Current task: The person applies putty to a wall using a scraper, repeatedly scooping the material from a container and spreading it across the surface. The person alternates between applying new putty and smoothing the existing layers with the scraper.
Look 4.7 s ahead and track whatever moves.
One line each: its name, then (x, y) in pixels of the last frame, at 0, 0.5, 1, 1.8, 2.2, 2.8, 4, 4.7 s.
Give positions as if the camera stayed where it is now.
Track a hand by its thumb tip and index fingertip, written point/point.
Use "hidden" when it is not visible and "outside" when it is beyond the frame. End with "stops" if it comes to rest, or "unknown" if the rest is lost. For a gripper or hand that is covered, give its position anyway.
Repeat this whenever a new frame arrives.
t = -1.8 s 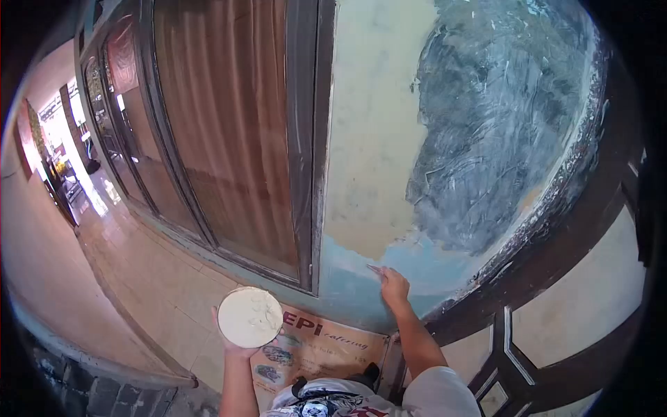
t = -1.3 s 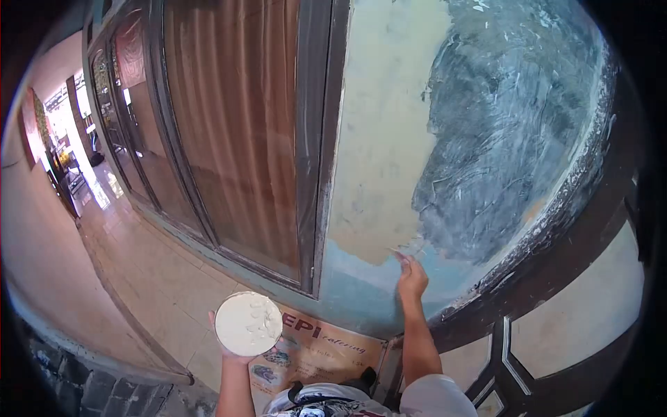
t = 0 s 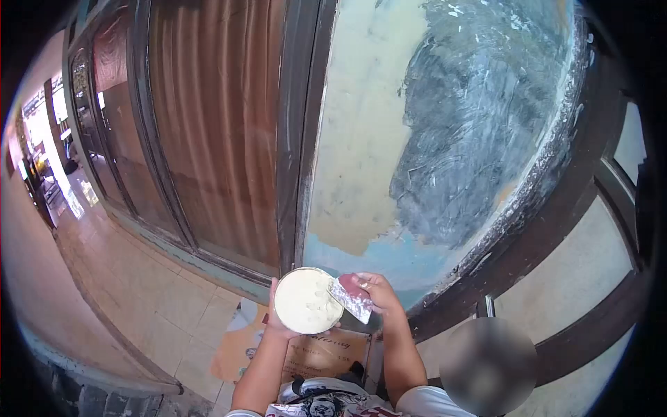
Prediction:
round container of cream putty: (310, 300) (321, 300) (331, 304) (333, 304) (335, 305) (300, 301) (278, 301) (275, 304)
red putty scraper: (352, 295) (374, 288) (376, 296) (373, 295) (370, 292) (384, 270) (373, 251) (367, 259)
left hand: (270, 278)/(316, 275) (286, 274)/(336, 279) (295, 275)/(348, 285) (298, 276)/(350, 285) (303, 277)/(348, 282) (266, 286)/(311, 283) (242, 291)/(282, 282) (239, 292)/(281, 283)
right hand: (353, 279)/(346, 277) (390, 294)/(386, 286) (388, 313)/(376, 303) (382, 311)/(372, 302) (380, 308)/(370, 300) (396, 279)/(393, 272) (383, 255)/(379, 250) (381, 261)/(377, 255)

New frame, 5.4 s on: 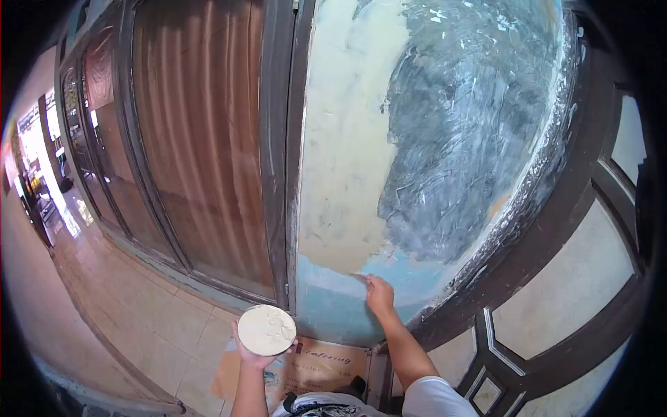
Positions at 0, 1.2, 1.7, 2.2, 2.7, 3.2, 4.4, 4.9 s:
round container of cream putty: (267, 330) (267, 333) (265, 334) (264, 335) (256, 339) (238, 345) (299, 325) (303, 313)
red putty scraper: (361, 276) (356, 283) (359, 276) (365, 262) (377, 259) (377, 269) (376, 298) (361, 321)
left hand: (230, 320)/(272, 310) (230, 324)/(265, 311) (228, 324)/(265, 312) (228, 328)/(263, 315) (221, 335)/(256, 319) (203, 342)/(233, 324) (259, 305)/(310, 299) (259, 295)/(312, 290)
right hand: (370, 282)/(367, 276) (369, 283)/(366, 277) (368, 282)/(365, 278) (370, 267)/(366, 260) (384, 270)/(381, 263) (387, 277)/(386, 270) (385, 304)/(383, 294) (378, 338)/(361, 329)

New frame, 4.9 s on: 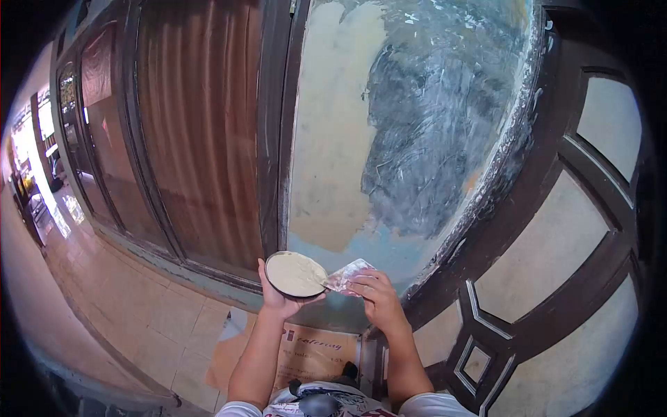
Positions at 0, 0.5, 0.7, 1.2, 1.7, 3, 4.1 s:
round container of cream putty: (296, 275) (294, 276) (294, 277) (296, 282) (291, 297) (262, 289) (266, 297)
red putty scraper: (349, 278) (342, 283) (340, 285) (338, 289) (376, 263) (355, 250) (349, 255)
left hand: (256, 258)/(304, 255) (256, 257)/(303, 256) (257, 258)/(304, 258) (261, 263)/(306, 264) (253, 282)/(302, 274) (226, 280)/(267, 266) (228, 291)/(264, 274)
right hand: (366, 295)/(350, 285) (359, 298)/(342, 291) (357, 301)/(340, 294) (355, 307)/(339, 299) (384, 268)/(386, 266) (363, 257)/(358, 250) (359, 261)/(354, 254)

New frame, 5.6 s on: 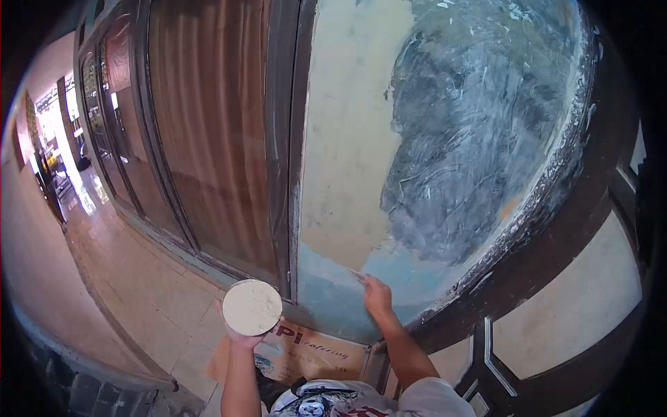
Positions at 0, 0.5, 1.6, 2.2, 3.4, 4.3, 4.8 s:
round container of cream putty: (252, 308) (286, 294) hidden (316, 286) (277, 305) (269, 306) (267, 307)
red putty scraper: (359, 276) (370, 268) (363, 289) (363, 295) (373, 273) (375, 273) (382, 263)
left hand: (215, 300)/(250, 284) (241, 276)/(297, 269) unknown
right hand: (371, 280)/(369, 274) (396, 276)/(386, 269) (379, 311)/(364, 304) (380, 317)/(364, 309) (382, 277)/(380, 271) (382, 276)/(380, 272) (390, 269)/(389, 265)

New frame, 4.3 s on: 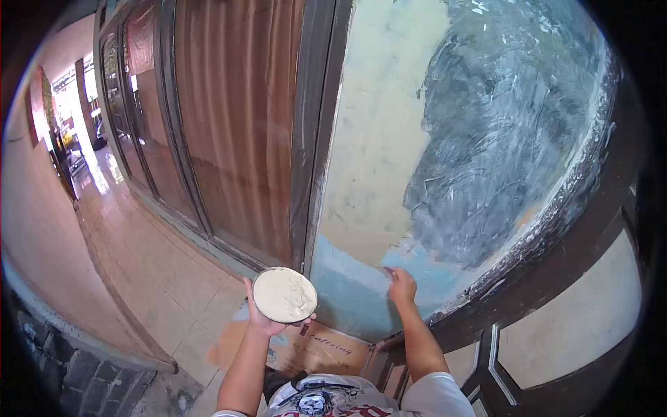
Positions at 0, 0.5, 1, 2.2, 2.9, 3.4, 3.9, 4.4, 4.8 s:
round container of cream putty: (285, 295) (283, 297) (283, 296) (281, 298) (281, 301) (276, 302) (278, 304) (285, 319) (311, 298)
red putty scraper: (390, 271) (398, 261) (386, 279) (380, 276) (401, 256) (388, 272) (383, 275) (394, 267) (386, 276)
left hand: (238, 280)/(293, 272) (239, 280)/(291, 274) (241, 281)/(292, 276) (240, 283)/(291, 278) (239, 286)/(289, 279) (234, 288)/(284, 280) (236, 288)/(289, 282) (239, 301)/(293, 294) (272, 270)/(329, 277)
right hand: (397, 274)/(395, 270) (406, 268)/(405, 263) (396, 282)/(394, 277) (388, 279)/(389, 275) (413, 267)/(412, 259) (399, 276)/(396, 271) (392, 276)/(392, 273) (397, 270)/(398, 266) (394, 256)/(388, 253)

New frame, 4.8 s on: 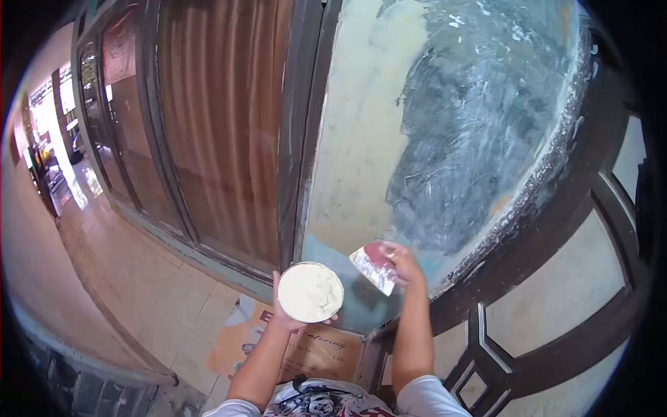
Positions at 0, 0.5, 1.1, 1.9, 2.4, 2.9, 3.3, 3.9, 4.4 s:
round container of cream putty: (311, 292) (311, 286) (314, 268) (315, 276) (316, 279) (301, 284) (276, 285) (276, 284) (271, 284)
red putty scraper: (375, 266) (363, 283) (359, 270) (354, 276) (350, 275) (385, 269) (382, 257) (382, 252) (386, 244)
left hand: (272, 270)/(325, 271) (278, 260)/(326, 264) (278, 244)/(327, 249) (284, 249)/(331, 260) (285, 250)/(333, 262) (268, 265)/(313, 266) (240, 272)/(283, 264) stops
right hand: (381, 248)/(376, 245) (373, 275)/(369, 273) (372, 283)/(366, 273) (362, 289)/(354, 279) (361, 290)/(353, 279) (389, 274)/(389, 271) (393, 261)/(390, 255) (388, 256)/(388, 253) (392, 248)/(392, 246)

